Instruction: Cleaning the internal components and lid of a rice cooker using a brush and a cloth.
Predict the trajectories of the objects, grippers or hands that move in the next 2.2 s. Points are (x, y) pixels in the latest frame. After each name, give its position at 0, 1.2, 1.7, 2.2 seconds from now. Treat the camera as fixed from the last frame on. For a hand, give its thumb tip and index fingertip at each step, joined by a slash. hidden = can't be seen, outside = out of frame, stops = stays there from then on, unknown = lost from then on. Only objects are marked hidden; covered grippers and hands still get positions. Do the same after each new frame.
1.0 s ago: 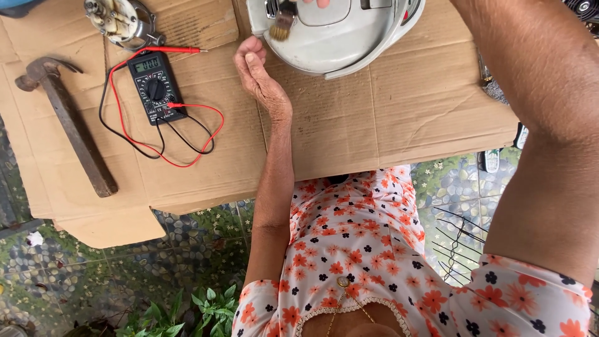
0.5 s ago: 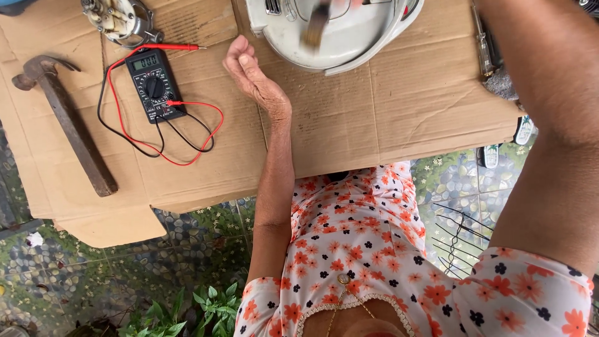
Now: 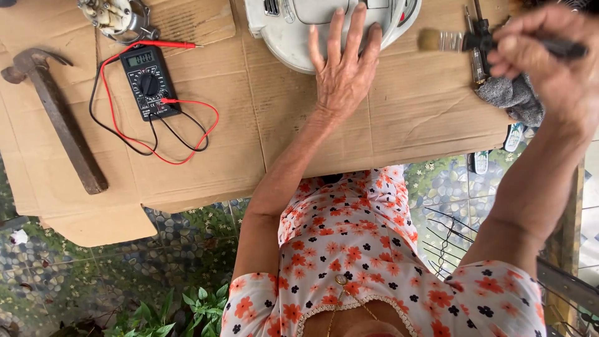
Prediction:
black-handled paintbrush: (491, 42) (409, 81) (407, 88) (406, 89)
right hand: (503, 28)/(501, 31) (403, 92)/(409, 84) (404, 106)/(408, 96) (403, 106)/(406, 96)

